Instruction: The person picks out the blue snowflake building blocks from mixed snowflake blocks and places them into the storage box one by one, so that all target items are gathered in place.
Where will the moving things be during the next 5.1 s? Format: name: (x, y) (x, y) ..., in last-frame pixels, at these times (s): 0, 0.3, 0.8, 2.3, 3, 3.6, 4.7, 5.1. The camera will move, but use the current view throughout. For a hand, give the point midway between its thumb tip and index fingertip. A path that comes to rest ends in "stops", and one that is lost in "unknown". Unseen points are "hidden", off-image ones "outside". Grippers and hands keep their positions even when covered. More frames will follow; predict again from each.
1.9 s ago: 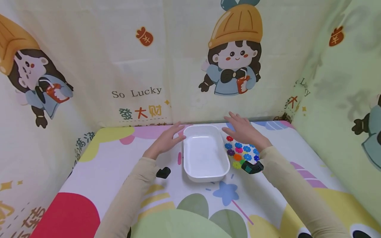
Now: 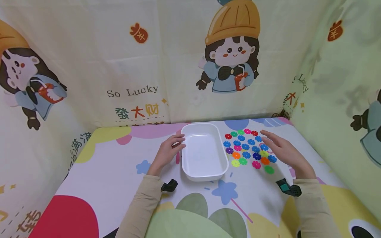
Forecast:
blue snowflake block: (272, 159) (272, 159) (272, 159) (272, 157) (272, 158) (271, 159) (252, 142) (233, 132)
right hand: (263, 136) (264, 137) (269, 143) (272, 160) (273, 161) (271, 162) (252, 146) (233, 134)

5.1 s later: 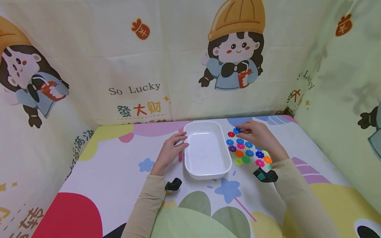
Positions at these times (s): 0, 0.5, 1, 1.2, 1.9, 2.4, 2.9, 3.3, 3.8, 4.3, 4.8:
blue snowflake block: (237, 130) (212, 123) (200, 127) (198, 129) (194, 135) (194, 138) stops
right hand: (237, 133) (211, 125) (199, 128) (197, 130) (193, 136) (193, 138) stops

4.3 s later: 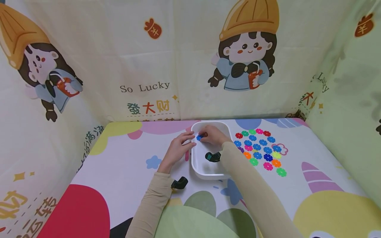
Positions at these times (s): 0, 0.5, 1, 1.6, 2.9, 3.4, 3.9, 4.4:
right hand: (198, 138) (198, 138) (201, 136) (218, 132) (272, 144) (278, 148) stops

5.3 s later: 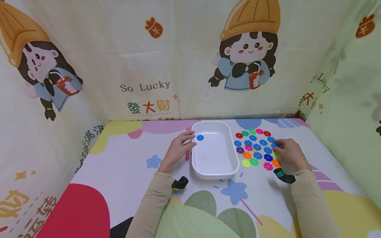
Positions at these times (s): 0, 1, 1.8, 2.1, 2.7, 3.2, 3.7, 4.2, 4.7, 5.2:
blue snowflake block: (274, 145) (271, 140) (250, 127) (237, 125) (221, 124) (213, 127) (211, 129) (209, 129) (208, 133) (209, 136)
right hand: (275, 147) (272, 142) (250, 129) (237, 126) (220, 125) (213, 127) (209, 130) (208, 130) (207, 134) (208, 137)

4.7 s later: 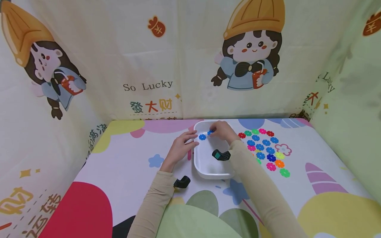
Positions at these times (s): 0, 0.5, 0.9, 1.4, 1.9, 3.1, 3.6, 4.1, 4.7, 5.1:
right hand: (209, 134) (210, 136) (210, 137) (209, 138) (208, 138) (214, 129) (236, 130) (254, 138) (255, 141) (253, 142)

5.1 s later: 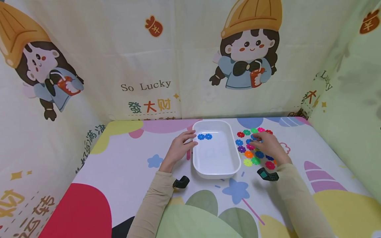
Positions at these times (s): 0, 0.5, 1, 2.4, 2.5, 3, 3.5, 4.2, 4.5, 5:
blue snowflake block: (249, 141) (249, 141) (248, 141) (249, 140) (249, 140) (250, 139) (245, 130) (219, 124) (213, 125) (213, 129)
right hand: (252, 141) (250, 142) (250, 143) (249, 141) (249, 142) (249, 142) (244, 133) (218, 125) (212, 127) (212, 130)

